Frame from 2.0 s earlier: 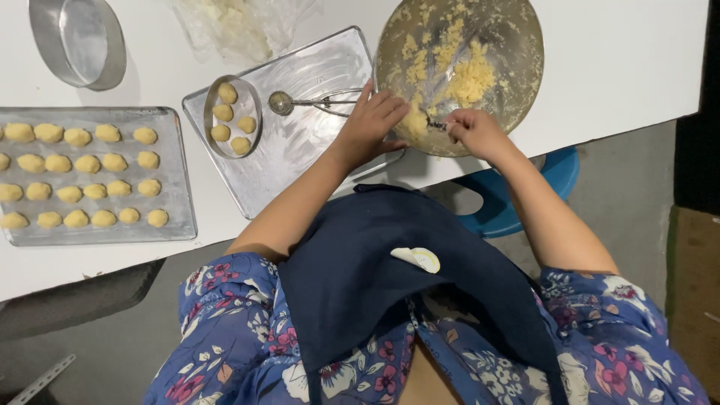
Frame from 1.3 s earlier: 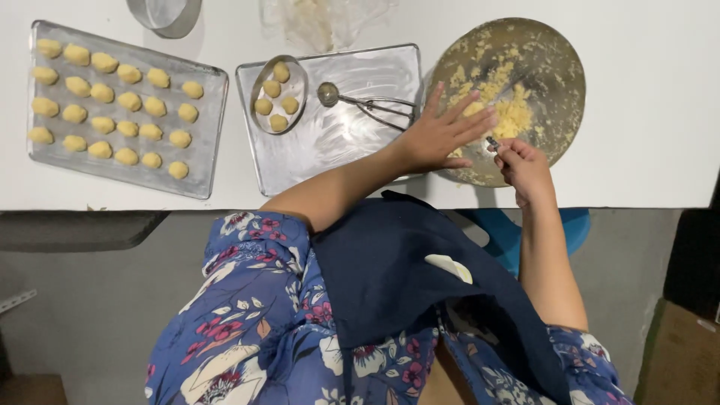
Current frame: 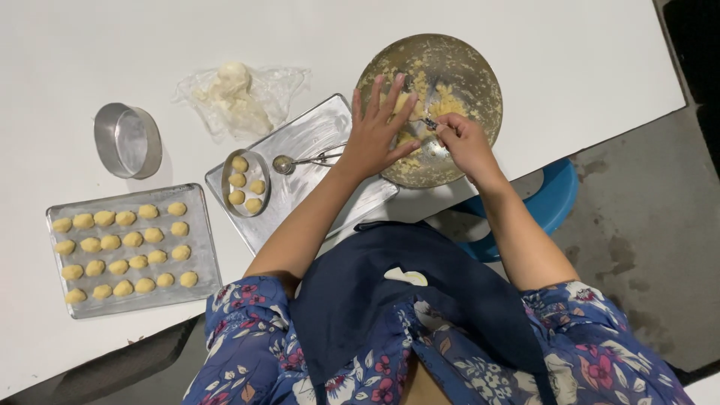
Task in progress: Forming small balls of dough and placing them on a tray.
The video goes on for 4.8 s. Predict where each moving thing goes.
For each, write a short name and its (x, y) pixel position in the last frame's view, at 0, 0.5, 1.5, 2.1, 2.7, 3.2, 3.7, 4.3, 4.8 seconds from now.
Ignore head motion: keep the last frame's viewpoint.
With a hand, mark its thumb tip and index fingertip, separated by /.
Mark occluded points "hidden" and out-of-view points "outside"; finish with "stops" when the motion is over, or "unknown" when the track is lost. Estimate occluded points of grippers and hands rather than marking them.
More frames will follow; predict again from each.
black measuring spoon: (429, 123) (432, 112) (433, 119) (429, 118) (425, 108) (419, 116) (422, 134) (415, 131) (409, 128)
yellow dough ball: (406, 106) (414, 99) (415, 103) (415, 105) (402, 96) (398, 102) (391, 110) (421, 108) (382, 117)
left hand: (423, 142)/(420, 96) (416, 145)/(416, 128) (409, 120)/(397, 81) (428, 141)/(417, 93) (417, 106)/(397, 88) (408, 107)/(400, 82) (386, 103)/(394, 95) (395, 82)/(393, 72) (369, 87)/(380, 114)
right hand: (440, 129)/(432, 124) (446, 122)/(438, 116) (446, 127)/(437, 123) (441, 128)/(432, 124) (440, 116)/(432, 112) (435, 124)/(426, 121) (434, 144)/(437, 144) (425, 72)/(422, 103) (417, 88)/(403, 77)

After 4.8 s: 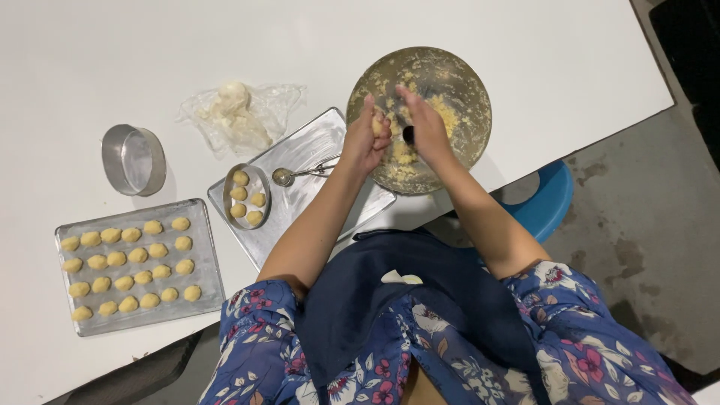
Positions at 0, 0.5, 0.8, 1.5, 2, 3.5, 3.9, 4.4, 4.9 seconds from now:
small shallow oval tin of dough balls: (248, 197) (248, 197) (248, 197) (248, 197) (248, 197) (248, 197) (255, 182) (205, 155) (197, 135)
yellow dough ball: (378, 125) (415, 122) (385, 134) (378, 137) (373, 139) (267, 171) (275, 169) (215, 140) (202, 123)
left hand: (364, 97)/(376, 122) (380, 91)/(396, 89) (370, 104)/(387, 125) (369, 112)/(396, 115) (367, 115)/(377, 126) (246, 182)/(236, 159) (249, 192)/(247, 185) (205, 168)/(199, 164) (184, 156)/(174, 149)
right hand: (410, 96)/(396, 86) (421, 94)/(415, 120) (419, 95)/(391, 91) (400, 109)/(390, 128) (408, 113)/(386, 121) (430, 134)/(412, 139) (434, 133)/(414, 137) (433, 136)/(413, 140) (448, 139)/(431, 142)

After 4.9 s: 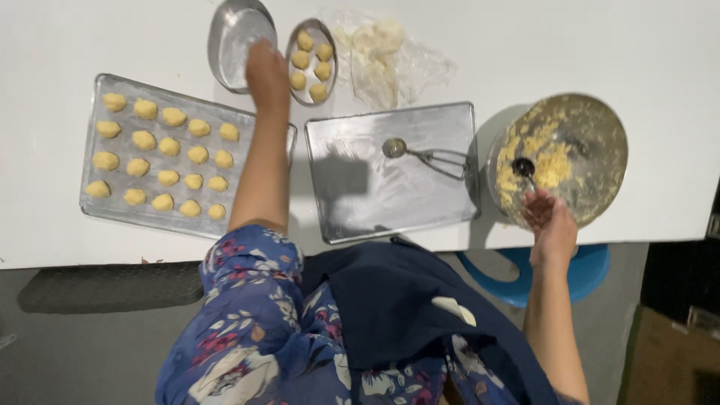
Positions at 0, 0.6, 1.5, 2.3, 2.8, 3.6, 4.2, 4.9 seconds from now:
black measuring spoon: (529, 178) (529, 178) (560, 160) (479, 196) (514, 188) (524, 190) (517, 191) (495, 185)
deep oval metal tin: (242, 45) (296, 61) (301, 125) (291, 127) stops
large steel mixing bowl: (558, 162) (558, 162) (558, 162) (538, 167) (523, 172) stops
yellow dough ball: hidden hidden hidden (462, 184) (495, 162) (509, 167) (500, 167) (488, 161)
left hand: (276, 55)/(271, 42) (299, 107)/(301, 102) (346, 154)/(338, 139) (470, 198)/(462, 163) (507, 217)/(529, 173) (519, 186)/(529, 139) (509, 183)/(514, 155) (482, 160)/(486, 147)
right hand: (561, 202)/(539, 192) (593, 206)/(589, 194) (563, 175)/(561, 170) (485, 208)/(480, 202) (517, 207)/(510, 195) (526, 205)/(518, 196) (521, 205)/(512, 197) (513, 170)/(505, 162)

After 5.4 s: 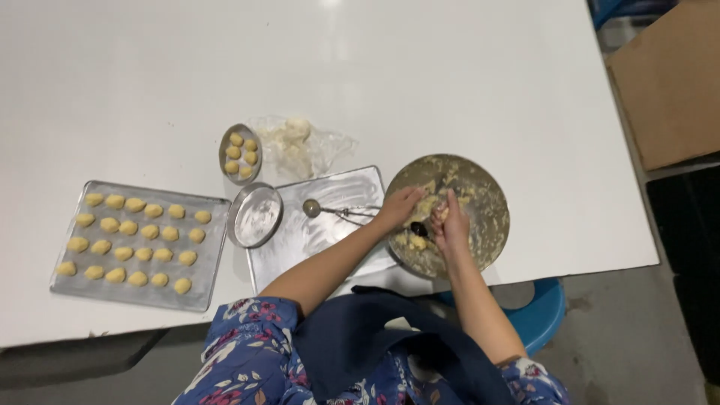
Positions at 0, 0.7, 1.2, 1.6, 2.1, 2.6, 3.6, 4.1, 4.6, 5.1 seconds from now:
black measuring spoon: (424, 235) (424, 235) (424, 235) (424, 235) (424, 235) (424, 235) (424, 235) (430, 226) (438, 222) (476, 178)
yellow dough ball: (442, 213) (432, 209) (425, 206) (430, 212) (437, 220) (426, 212) (406, 199) (249, 199) (263, 194) (280, 187)
left hand: (422, 190)/(420, 191) (454, 227)/(450, 225) (422, 187)/(437, 200) (467, 222)/(456, 225) (442, 193)/(458, 204) (464, 226)/(456, 231) (408, 186)/(412, 192) (250, 198)/(247, 190) (276, 193)/(264, 181) (403, 203)/(404, 178)
right hand: (453, 191)/(441, 210) (452, 199)/(434, 206) (447, 198)/(425, 184) (462, 205)/(451, 223) (462, 193)/(435, 203) (462, 197)/(451, 215) (471, 195)/(464, 192) (439, 225)/(443, 220) (445, 232)/(453, 235) (486, 211)/(479, 185)

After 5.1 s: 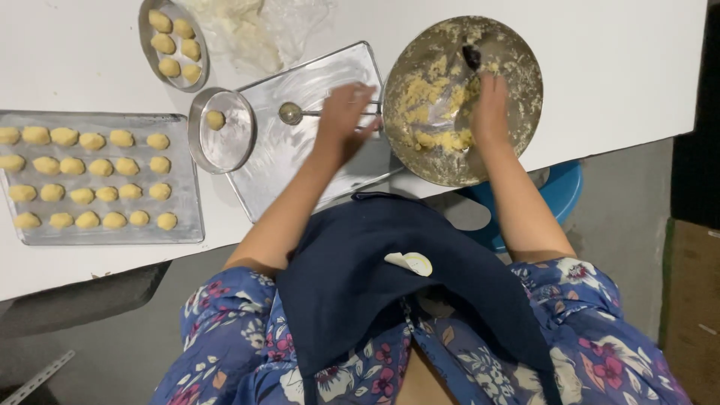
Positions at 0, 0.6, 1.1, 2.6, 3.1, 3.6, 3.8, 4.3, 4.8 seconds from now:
black measuring spoon: (476, 68) (490, 56) (442, 145) (446, 135) (452, 131) (454, 129) (455, 129) (466, 122) (458, 143)
large steel mixing bowl: (462, 101) (457, 96) (460, 95) (470, 115) stops
yellow dough ball: hidden hidden hidden (425, 122) (423, 108) (422, 106) (421, 105) (419, 102) (416, 100)
left hand: (381, 119)/(378, 86) (403, 160)/(395, 100) (406, 159)/(393, 100) (436, 158)/(432, 99) (433, 160)/(443, 112) (442, 125)/(428, 81) (440, 123)/(428, 90) (428, 98)/(433, 87) (414, 95)/(421, 86)
right hand: (488, 108)/(480, 72) (501, 89)/(491, 63) (461, 163)/(449, 151) (450, 151)/(441, 141) (449, 144)/(437, 132) (451, 142)/(438, 130) (451, 141)/(439, 131) (454, 133)/(442, 124) (448, 122)/(449, 113)

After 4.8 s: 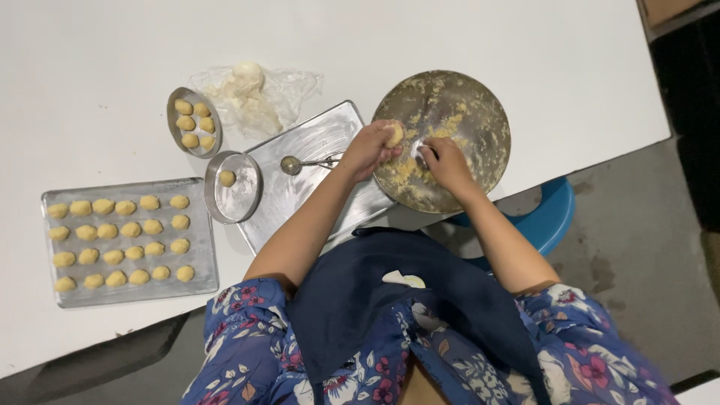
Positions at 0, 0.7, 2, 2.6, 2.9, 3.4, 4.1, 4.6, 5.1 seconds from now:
black measuring spoon: (424, 161) (401, 219) stops
yellow dough ball: (393, 134) (432, 140) hidden (422, 134) (429, 140) (445, 152) hidden hidden (432, 142)
left hand: (389, 130)/(395, 122) (447, 157)/(424, 109) (445, 171)/(445, 118) (416, 105)/(427, 126) (435, 134)/(441, 148) (419, 123)/(445, 124) (454, 145)/(453, 151) (457, 149)/(455, 118) (426, 113)/(438, 136)
right hand: (423, 150)/(424, 143) (438, 110)/(427, 132) (435, 169)/(424, 170) (396, 155)/(394, 122) (438, 137)/(427, 129) (463, 114)/(444, 143) (462, 130)/(445, 131) (468, 118)/(466, 140) (437, 127)/(416, 116)

